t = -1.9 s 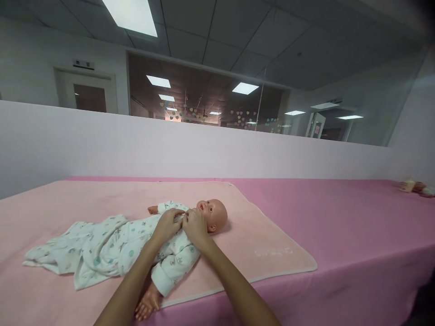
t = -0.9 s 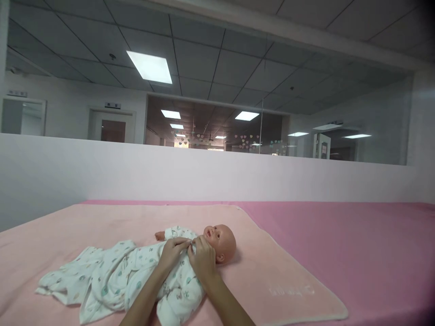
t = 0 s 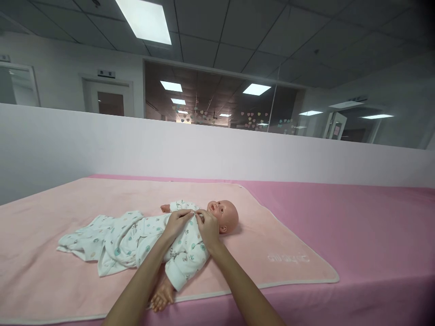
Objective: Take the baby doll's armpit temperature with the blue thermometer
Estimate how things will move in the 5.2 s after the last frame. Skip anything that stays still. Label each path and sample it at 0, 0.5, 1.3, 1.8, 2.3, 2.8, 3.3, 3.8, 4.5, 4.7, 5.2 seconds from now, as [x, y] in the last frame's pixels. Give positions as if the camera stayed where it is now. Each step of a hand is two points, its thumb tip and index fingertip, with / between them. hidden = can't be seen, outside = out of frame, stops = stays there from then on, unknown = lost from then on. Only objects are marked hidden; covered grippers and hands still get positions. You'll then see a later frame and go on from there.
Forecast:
left hand: [194, 213]/[198, 211] [194, 214]/[199, 212] [180, 222]/[181, 226] [179, 219]/[180, 222] [179, 219]/[181, 221] [178, 219]/[182, 218] [179, 219]/[182, 218] [179, 217]/[183, 217] [174, 221]/[176, 224] [165, 227]/[165, 231] [160, 228]/[168, 225]
right hand: [199, 214]/[195, 214] [196, 214]/[194, 212] [189, 228]/[182, 226] [180, 226]/[179, 221] [182, 225]/[181, 223] [182, 224]/[182, 223] [183, 224]/[182, 227] [182, 221]/[181, 223] [181, 222]/[182, 225] [181, 222]/[177, 223] [163, 234]/[162, 229]

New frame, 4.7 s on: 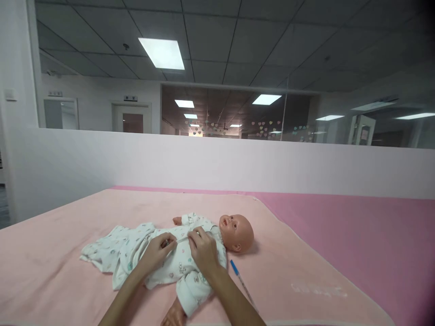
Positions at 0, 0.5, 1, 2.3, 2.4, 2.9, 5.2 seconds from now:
left hand: [175, 242]/[176, 246] [170, 242]/[179, 240] [175, 237]/[176, 241] [174, 236]/[170, 238] stops
right hand: [191, 237]/[188, 238] [173, 249]/[173, 244] [175, 246]/[175, 249] [177, 248]/[173, 246] [176, 246]/[174, 246] stops

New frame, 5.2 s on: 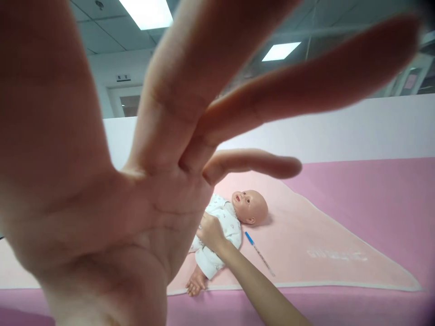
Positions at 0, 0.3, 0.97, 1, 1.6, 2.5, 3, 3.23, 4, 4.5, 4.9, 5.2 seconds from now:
baby doll in white patterned onesie: [212, 221] [212, 221] [212, 221] [212, 221] [212, 221] [212, 221] [212, 221] [195, 227] [202, 228] stops

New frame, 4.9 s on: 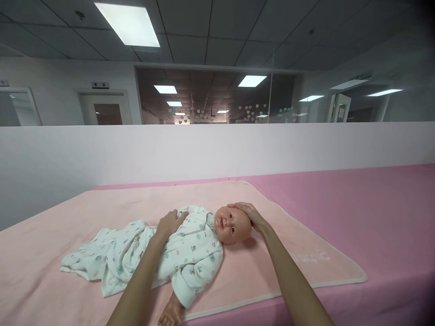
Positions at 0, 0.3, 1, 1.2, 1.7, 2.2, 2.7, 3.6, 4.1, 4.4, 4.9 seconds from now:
left hand: [186, 212]/[180, 220] [186, 212]/[179, 220] [186, 213]/[179, 220] [186, 213]/[179, 220] [186, 212]/[179, 220] [185, 213]/[179, 216] [176, 213]/[170, 210] [187, 207]/[189, 214] [189, 209]/[191, 215] unknown
right hand: [236, 204]/[230, 206] [236, 204]/[231, 201] [236, 203]/[229, 205] [236, 203]/[229, 206] [236, 202]/[230, 201] [238, 201]/[233, 199] [244, 199]/[239, 199] [196, 218]/[194, 217] [199, 217]/[197, 217] [199, 210]/[197, 211] [218, 200]/[214, 199]

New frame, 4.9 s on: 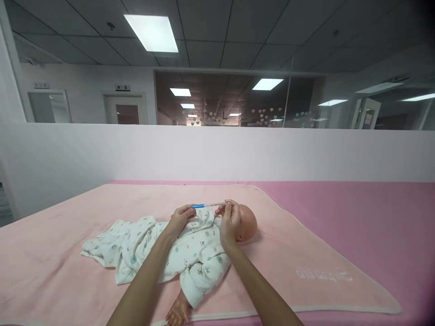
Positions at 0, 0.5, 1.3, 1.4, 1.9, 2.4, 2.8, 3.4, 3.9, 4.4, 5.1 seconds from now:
blue-tipped thermometer: [208, 205] [203, 208] [200, 212] [200, 212] [201, 213] [202, 213] [202, 213] [203, 212] [202, 213] [261, 252] [249, 260]
left hand: [195, 210]/[198, 209] [184, 202]/[186, 205] [186, 205]/[180, 216] [186, 204]/[181, 215] [188, 205]/[184, 218] [189, 205]/[184, 216] [189, 207]/[186, 214] [189, 207]/[186, 215] [189, 205]/[184, 216] [201, 208]/[200, 213] [208, 214]/[205, 226]
right hand: [230, 203]/[225, 202] [219, 208]/[214, 211] [219, 207]/[216, 217] [219, 207]/[216, 218] [221, 207]/[219, 219] [221, 207]/[218, 218] [222, 208]/[218, 218] [221, 208]/[218, 218] [221, 208]/[218, 219] [276, 246]/[276, 261] [255, 252]/[257, 260]

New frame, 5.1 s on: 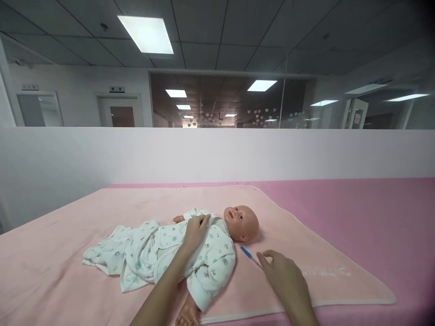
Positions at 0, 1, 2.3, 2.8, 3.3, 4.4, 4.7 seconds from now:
left hand: [211, 216]/[208, 228] [211, 219]/[214, 218] [212, 225]/[215, 219] [213, 225]/[216, 218] [213, 225]/[217, 219] [213, 226]/[215, 225] [211, 226]/[215, 226]
right hand: [259, 251]/[261, 259] [217, 225]/[210, 224] [218, 224]/[213, 220] [219, 224]/[214, 221] [218, 224]/[214, 222] [219, 225]/[215, 216] [219, 225]/[215, 217]

